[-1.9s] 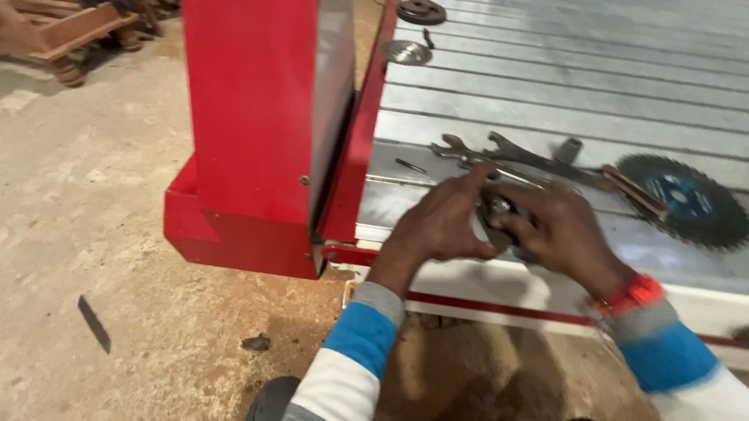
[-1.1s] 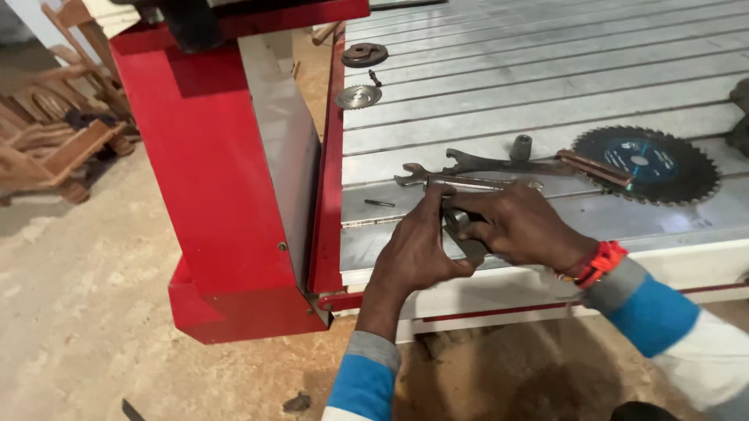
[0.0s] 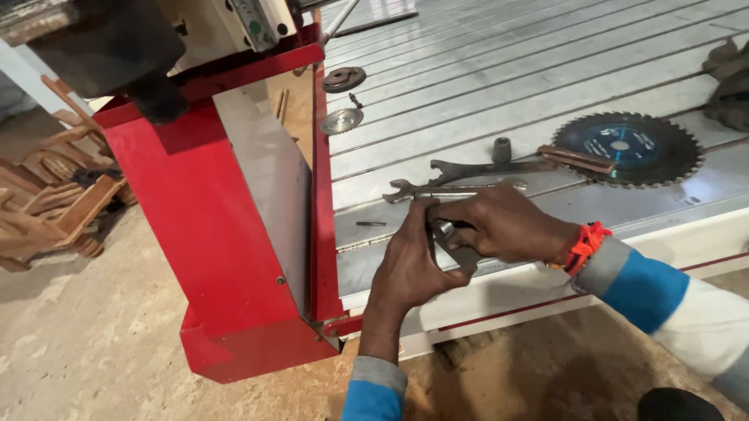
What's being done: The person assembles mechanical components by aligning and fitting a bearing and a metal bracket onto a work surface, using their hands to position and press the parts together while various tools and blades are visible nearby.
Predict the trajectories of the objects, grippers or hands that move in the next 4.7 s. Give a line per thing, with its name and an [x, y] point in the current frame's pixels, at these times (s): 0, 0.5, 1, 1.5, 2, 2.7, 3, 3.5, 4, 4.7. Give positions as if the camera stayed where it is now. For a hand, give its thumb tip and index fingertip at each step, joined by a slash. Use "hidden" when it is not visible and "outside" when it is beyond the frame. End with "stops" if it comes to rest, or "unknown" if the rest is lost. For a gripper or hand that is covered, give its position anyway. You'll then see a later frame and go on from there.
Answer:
round steel collet nut: [448, 229] [474, 245] [454, 230] [439, 225] [462, 240] [457, 235] [449, 229] [464, 239] [441, 223] [450, 244]
left hand: [468, 269]/[434, 203] [470, 272]/[434, 196] [460, 268]/[425, 195] [458, 270]/[425, 195] [457, 275]/[424, 192] [464, 273]/[424, 190] [462, 275]/[430, 191] [462, 276]/[425, 189] [449, 273]/[417, 186] [453, 276]/[420, 187]
right hand: [457, 239]/[434, 214] [476, 256]/[448, 223] [462, 244]/[444, 214] [447, 238]/[427, 205] [464, 253]/[443, 221] [465, 251]/[440, 218] [456, 241]/[429, 214] [459, 254]/[438, 223] [451, 245]/[435, 214] [440, 256]/[416, 227]

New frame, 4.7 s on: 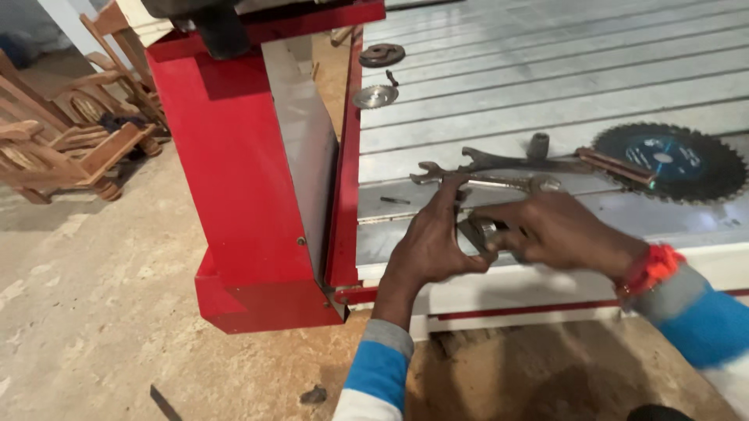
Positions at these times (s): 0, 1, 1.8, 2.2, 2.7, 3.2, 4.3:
round steel collet nut: [493, 229] [505, 193] [535, 166] [540, 169] [535, 174] [514, 190] [485, 222]
left hand: [489, 262]/[468, 170] [492, 258]/[465, 175] [490, 250]/[473, 196] [489, 249]/[472, 201] [486, 251]/[470, 200] [486, 251]/[466, 184] [484, 255]/[456, 171]
right hand: [481, 240]/[460, 209] [518, 189]/[499, 187] [558, 146]/[526, 163] [561, 139]/[544, 165] [544, 163]/[520, 168] [517, 184]/[502, 177] [485, 230]/[479, 210]

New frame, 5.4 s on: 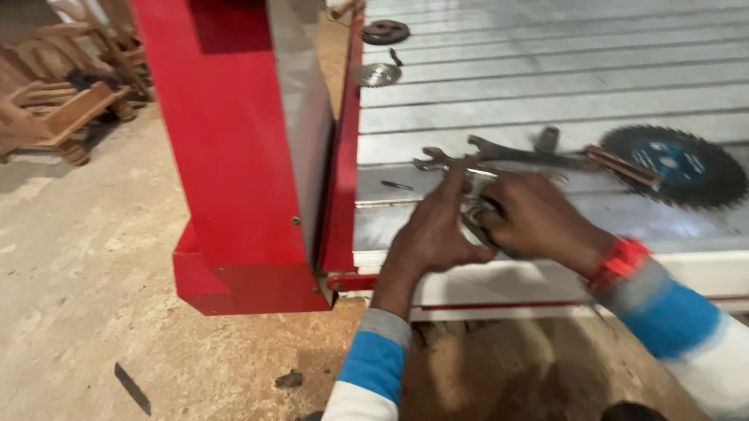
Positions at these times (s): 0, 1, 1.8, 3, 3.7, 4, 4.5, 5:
round steel collet nut: [483, 210] [498, 225] [513, 228] [501, 208] [504, 225] [507, 229] [509, 218] [497, 204]
left hand: [490, 256]/[474, 156] [506, 257]/[486, 160] [519, 262]/[499, 161] [520, 251]/[499, 157] [530, 260]/[514, 156] [524, 263]/[504, 162] [525, 257]/[515, 158] [528, 254]/[513, 158]
right hand: [490, 223]/[493, 218] [500, 230]/[501, 222] [513, 239]/[509, 219] [507, 230]/[507, 213] [502, 233]/[495, 202] [516, 238]/[503, 216] [515, 240]/[508, 230] [509, 212]/[504, 203]

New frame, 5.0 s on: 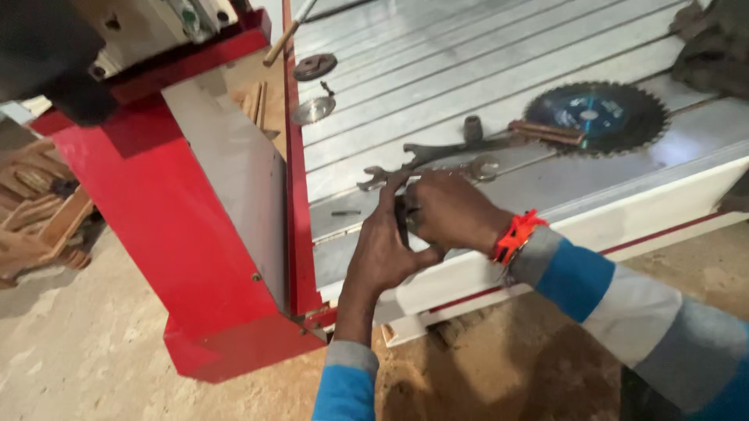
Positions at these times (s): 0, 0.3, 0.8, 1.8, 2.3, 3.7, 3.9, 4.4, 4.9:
round steel collet nut: [412, 212] [411, 208] [404, 215] [414, 221] [394, 213] [436, 225] [401, 209] [427, 224] [420, 215]
left hand: [443, 253]/[406, 169] [441, 250]/[403, 168] [439, 253]/[394, 171] [425, 258]/[384, 174] [423, 265]/[381, 177] [429, 260]/[392, 174] [424, 259]/[389, 178] [420, 254]/[379, 168] [419, 257]/[382, 170]
right hand: [423, 217]/[419, 208] [433, 235]/[431, 220] [412, 217]/[416, 204] [420, 245]/[419, 227] [401, 225]/[402, 217] [432, 234]/[431, 216] [402, 221]/[402, 208] [419, 236]/[424, 219] [416, 227]/[415, 211]

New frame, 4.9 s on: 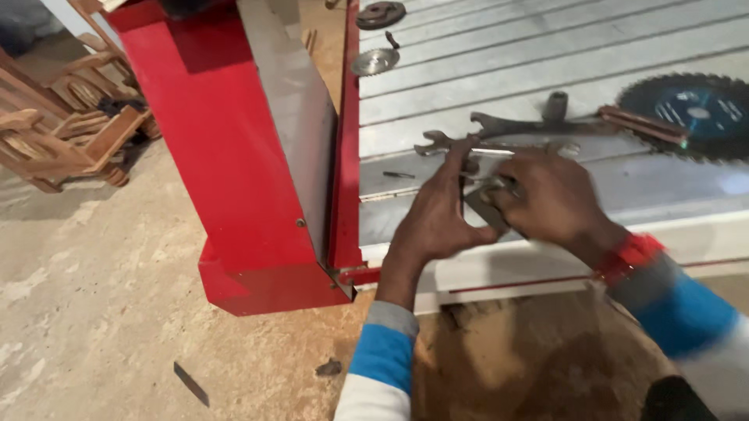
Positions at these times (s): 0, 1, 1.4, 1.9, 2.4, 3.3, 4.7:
round steel collet nut: [500, 189] [517, 198] [522, 202] [501, 186] [482, 179] [509, 197] [485, 181]
left hand: [495, 233]/[473, 133] [510, 232]/[480, 135] [512, 235]/[481, 134] [506, 233]/[480, 139] [501, 232]/[471, 136] [499, 227]/[465, 128] [496, 236]/[473, 143]
right hand: [494, 200]/[495, 184] [505, 204]/[511, 189] [505, 210]/[511, 189] [497, 203]/[502, 189] [482, 193]/[489, 180] [487, 203]/[495, 187] [487, 197]/[490, 173]

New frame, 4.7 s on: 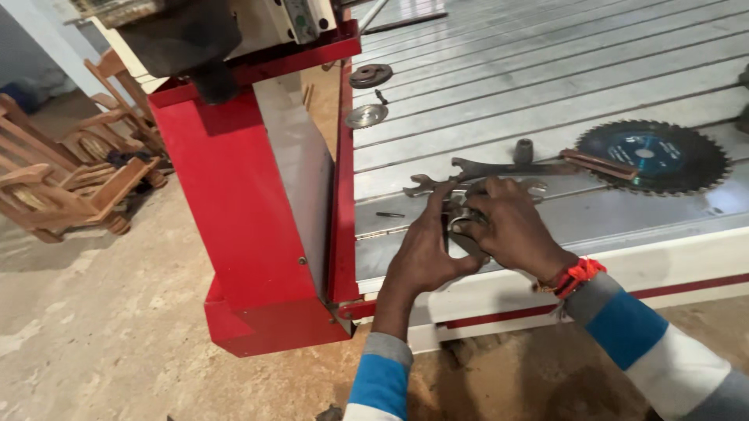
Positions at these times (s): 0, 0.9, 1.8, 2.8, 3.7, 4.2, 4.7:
round steel collet nut: [467, 215] [520, 173] [515, 169] [516, 190] [520, 167] [538, 166] [540, 162]
left hand: [479, 263]/[453, 182] [490, 265]/[452, 181] [491, 261]/[453, 179] [490, 260]/[453, 180] [490, 262]/[460, 183] [496, 259]/[462, 183] [498, 262]/[465, 185]
right hand: [469, 230]/[471, 208] [529, 169]/[505, 169] [526, 166]/[512, 171] [524, 175]/[503, 177] [538, 159]/[511, 171] [554, 158]/[514, 164] [558, 154]/[525, 157]

